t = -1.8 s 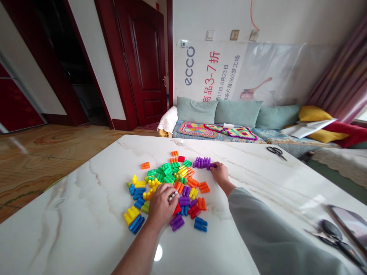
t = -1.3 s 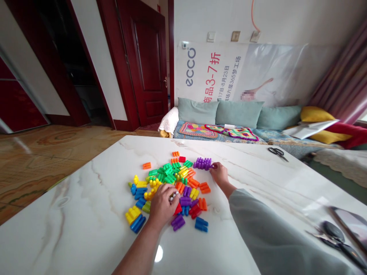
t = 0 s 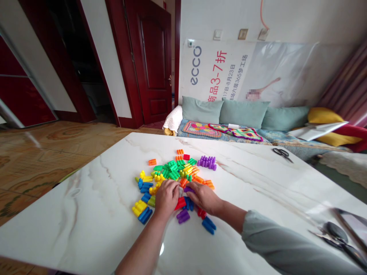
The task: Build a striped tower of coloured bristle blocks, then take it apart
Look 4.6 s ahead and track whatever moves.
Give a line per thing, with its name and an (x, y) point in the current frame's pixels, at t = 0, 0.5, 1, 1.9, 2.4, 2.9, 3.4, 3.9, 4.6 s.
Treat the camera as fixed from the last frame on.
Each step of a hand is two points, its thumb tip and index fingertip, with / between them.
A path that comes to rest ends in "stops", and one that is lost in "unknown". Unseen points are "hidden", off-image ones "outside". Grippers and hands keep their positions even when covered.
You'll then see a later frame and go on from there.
purple bristle block: (188, 189) (213, 173) (211, 170) (210, 166) (210, 166) (210, 166) (210, 166) (210, 166) hidden
purple bristle block: (192, 187) (192, 187) (192, 187) (192, 187) (192, 187) (192, 187) (190, 189) (189, 188) (209, 171)
right hand: (189, 193)/(186, 190) (217, 171)/(213, 170) (216, 169)/(214, 168) (202, 174)/(198, 172) (202, 174)/(199, 173) (201, 183)/(195, 180) (195, 191)/(187, 191) (190, 192)/(188, 187) (211, 170)/(209, 168)

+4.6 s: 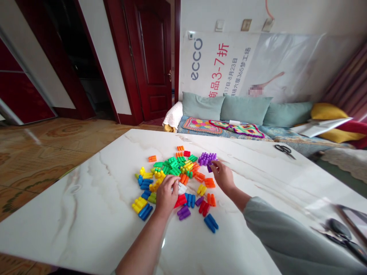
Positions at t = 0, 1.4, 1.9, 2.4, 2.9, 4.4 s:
blue bristle block: (211, 223) (211, 223) (211, 223) (211, 223) (211, 223) (191, 184)
right hand: (212, 167)/(210, 164) (212, 174)/(209, 170) (213, 173)/(209, 168) (212, 172)/(208, 167) (218, 176)/(215, 174) (195, 192)/(190, 185)

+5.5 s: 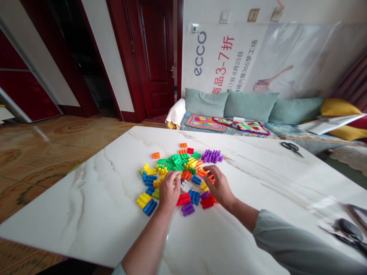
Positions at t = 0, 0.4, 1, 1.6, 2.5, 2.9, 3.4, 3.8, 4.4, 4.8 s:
bunch of green bristle blocks: (176, 165) (176, 165) (176, 165) (178, 162) (185, 173) (190, 178) (184, 177) (181, 174) (181, 179) (181, 185)
left hand: (179, 176)/(182, 174) (178, 176)/(182, 174) (179, 175)/(183, 170) (181, 172)/(182, 161) (189, 173)/(186, 165) (195, 180)/(191, 168) (184, 174)/(185, 170) (182, 171)/(180, 168) (186, 175)/(186, 169) (188, 178)/(190, 176)
right hand: (206, 176)/(203, 171) (209, 182)/(210, 172) (209, 186)/(210, 175) stops

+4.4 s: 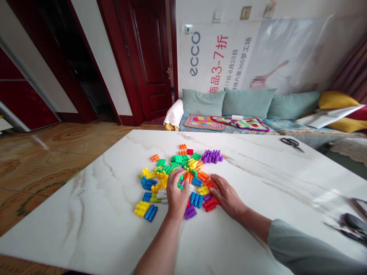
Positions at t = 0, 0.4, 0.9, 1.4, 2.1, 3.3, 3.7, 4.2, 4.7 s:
bunch of green bristle blocks: (181, 182) (182, 189) (183, 190) (183, 190) (183, 191) (179, 189) stops
purple bristle block: (190, 212) (190, 212) (190, 212) (190, 212) (190, 212) (190, 212) (189, 214) (194, 198) (179, 171)
red bristle block: (188, 203) (188, 203) (188, 203) (188, 203) (188, 203) (188, 203) (187, 202) (187, 201) (181, 184)
left hand: (186, 178)/(186, 172) (189, 181)/(191, 178) (190, 181)/(192, 179) (190, 182)/(192, 179) (190, 182)/(192, 179) (189, 217)/(191, 205) (192, 219)/(187, 212) (196, 200)/(190, 199) (177, 168)/(185, 173)

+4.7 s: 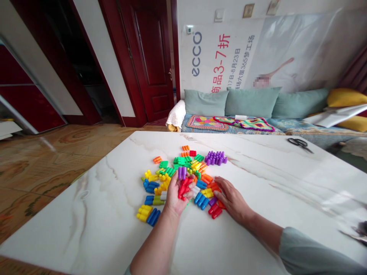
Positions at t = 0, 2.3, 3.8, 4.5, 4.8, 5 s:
purple bristle block: (182, 173) (191, 186) stops
red bristle block: (184, 189) hidden (181, 199) stops
left hand: (180, 171)/(188, 175) (193, 183)/(196, 181) (174, 199)/(164, 183) (179, 188)/(183, 179) (178, 190)/(189, 185) (180, 190)/(189, 185)

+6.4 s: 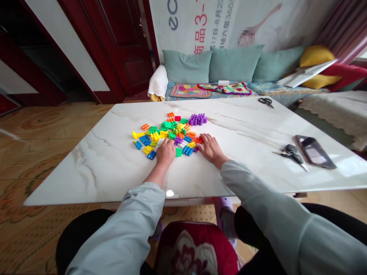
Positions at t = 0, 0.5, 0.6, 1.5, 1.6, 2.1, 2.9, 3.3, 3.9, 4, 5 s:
purple bristle block: (178, 141) (178, 141) (178, 141) (178, 141) (176, 140) (195, 127) (205, 121) (205, 121) (197, 118) stops
left hand: (173, 144)/(174, 143) (173, 144)/(174, 141) (173, 144)/(174, 140) (179, 158)/(175, 146) stops
right hand: (197, 144)/(201, 135) (197, 144)/(200, 134) (197, 144)/(200, 135) (187, 139)/(185, 137) (181, 142)/(180, 138) (195, 132)/(194, 129) (206, 122)/(207, 126) (205, 124)/(203, 125) (193, 124)/(193, 126) (185, 128)/(182, 124) (181, 143)/(178, 134)

